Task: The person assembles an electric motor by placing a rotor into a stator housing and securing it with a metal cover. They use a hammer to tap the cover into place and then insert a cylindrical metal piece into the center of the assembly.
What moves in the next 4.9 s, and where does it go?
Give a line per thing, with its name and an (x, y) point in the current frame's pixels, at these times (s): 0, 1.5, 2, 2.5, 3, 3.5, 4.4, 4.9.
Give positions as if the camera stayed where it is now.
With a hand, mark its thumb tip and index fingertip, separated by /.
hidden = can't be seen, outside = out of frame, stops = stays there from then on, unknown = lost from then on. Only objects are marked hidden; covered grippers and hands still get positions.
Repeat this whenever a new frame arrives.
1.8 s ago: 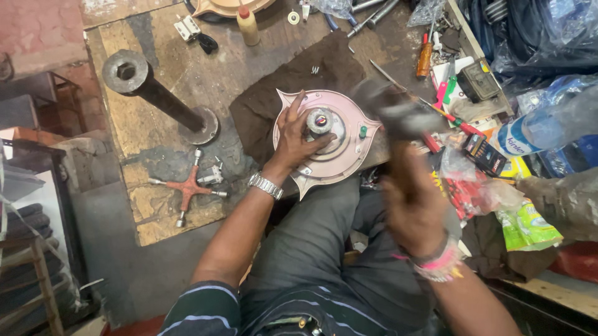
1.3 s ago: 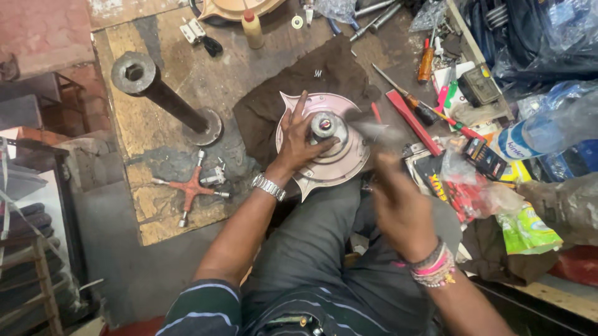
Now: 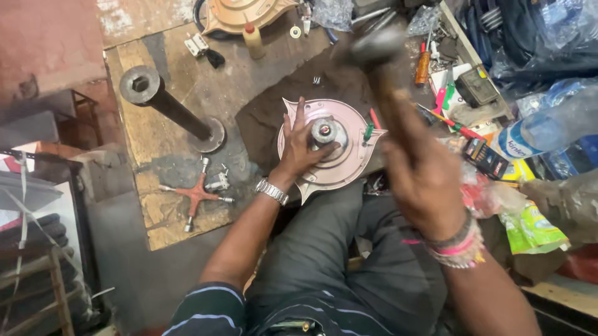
wooden-handled hammer: (385, 84) (435, 165) stops
short hollow metal cylinder: (323, 132) (319, 134) (320, 122) (244, 115) stops
small green screwdriver: (368, 133) (365, 142) (364, 143) (365, 142) (363, 141) (365, 140) (377, 153) (372, 154)
left hand: (336, 148)/(328, 118) (333, 151)/(326, 123) (336, 140)/(316, 96) (262, 119)/(239, 108) (325, 152)/(290, 111) (331, 158)/(303, 115) (329, 156)/(302, 114) (334, 148)/(302, 111)
right hand: (391, 148)/(402, 101) (367, 149)/(365, 138) (363, 149)/(362, 138) (364, 148)/(363, 136) (359, 148)/(362, 137) (362, 148)/(364, 137) (364, 148)/(367, 158) (357, 150)/(362, 159)

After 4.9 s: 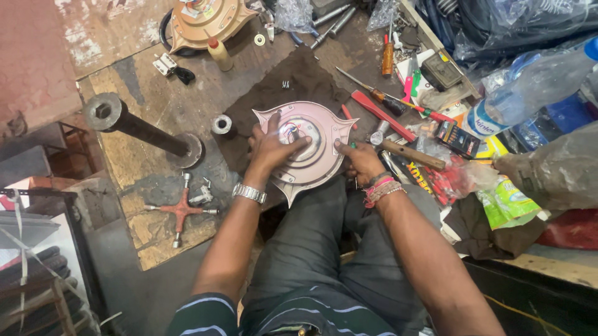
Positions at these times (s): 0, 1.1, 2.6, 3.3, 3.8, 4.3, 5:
small green screwdriver: (352, 146) hidden hidden hidden hidden (411, 121) (411, 121)
left hand: (311, 144)/(277, 112) (313, 141)/(280, 112) (307, 130)/(286, 113) stops
right hand: (337, 144)/(343, 151) (343, 139)/(344, 148) (345, 136)/(335, 147) (351, 135)/(358, 138) (398, 120)/(396, 106) (369, 123)/(373, 118) (367, 143)/(325, 143)

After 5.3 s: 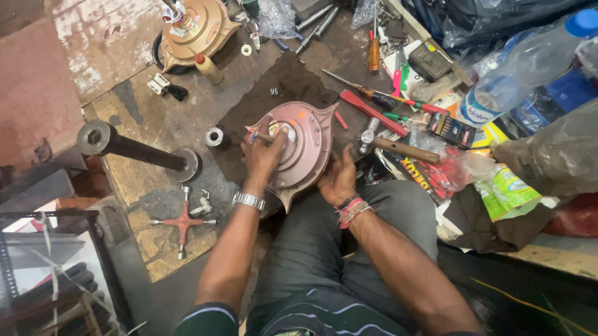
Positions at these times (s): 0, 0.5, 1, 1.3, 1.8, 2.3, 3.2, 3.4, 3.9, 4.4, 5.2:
pink fan motor housing: (293, 147) (294, 147) (291, 162) (285, 170) (284, 170) (289, 169) (287, 171) (284, 169) (287, 169) (282, 170) (297, 169)
wooden-handled hammer: (398, 147) (398, 147) (398, 147) (398, 147) (392, 145) (346, 182) (308, 188) (336, 190) (336, 196) (350, 210) (331, 199)
left hand: (286, 135)/(268, 117) (270, 129)/(270, 117) (283, 170)/(307, 158) (275, 172)/(299, 160) (276, 170)/(302, 159) (282, 170)/(308, 159) (290, 177)/(308, 160) (312, 185)/(307, 156) (293, 175)/(308, 155) (308, 185)/(309, 159) (309, 180)/(321, 166)
right hand: (351, 146)/(321, 144) (317, 153)/(313, 142) (258, 177)/(266, 143) (361, 147)/(369, 126) (397, 161)/(403, 138) (350, 211)/(355, 174) (317, 218)/(311, 180) (343, 230)/(341, 191) (335, 235)/(333, 198) (332, 233)/(328, 200) (320, 224)/(314, 190)

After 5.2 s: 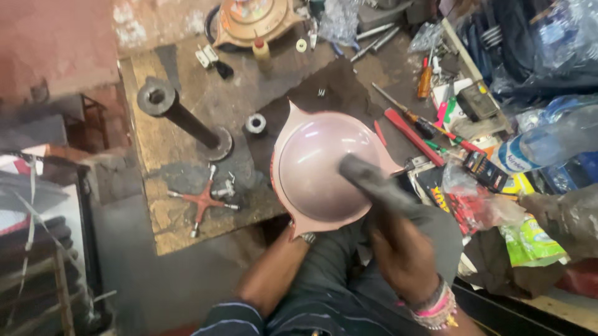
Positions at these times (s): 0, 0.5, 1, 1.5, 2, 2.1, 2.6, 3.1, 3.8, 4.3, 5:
pink fan motor housing: (329, 170) (325, 171) (325, 170) (320, 160) (317, 162) (320, 166) (319, 169) (324, 169) (315, 168) (322, 163) (324, 171)
wooden-handled hammer: (385, 205) (361, 188) (362, 185) (364, 192) (392, 203) (349, 186) (357, 177) (380, 192) (421, 209) (354, 196) (357, 191)
right hand: (368, 228)/(373, 194) (365, 225)/(369, 185) (368, 217)/(370, 180) (375, 237)/(380, 202) (377, 226)/(387, 192) (364, 215)/(368, 180) (367, 216)/(367, 178) (368, 218)/(372, 186) (388, 225)/(397, 191) (366, 229)/(368, 193) (361, 222)/(365, 184)

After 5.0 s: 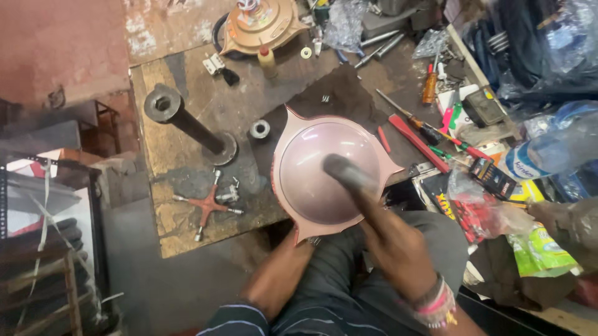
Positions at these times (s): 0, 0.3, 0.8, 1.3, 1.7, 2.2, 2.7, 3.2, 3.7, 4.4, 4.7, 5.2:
pink fan motor housing: (330, 174) (328, 171) (329, 161) (330, 151) (327, 158) (329, 161) (327, 166) (331, 163) (330, 162) (344, 158) stops
wooden-handled hammer: (363, 194) (412, 194) (448, 207) (494, 226) stops
right hand: (365, 226)/(370, 189) (397, 225)/(401, 192) (451, 224)/(457, 201) (390, 198)/(393, 172) (350, 193)/(346, 180) (384, 153)/(389, 139) (382, 152)/(388, 150) (372, 159)/(365, 164) (371, 159)/(364, 162) (386, 158)/(382, 157) stops

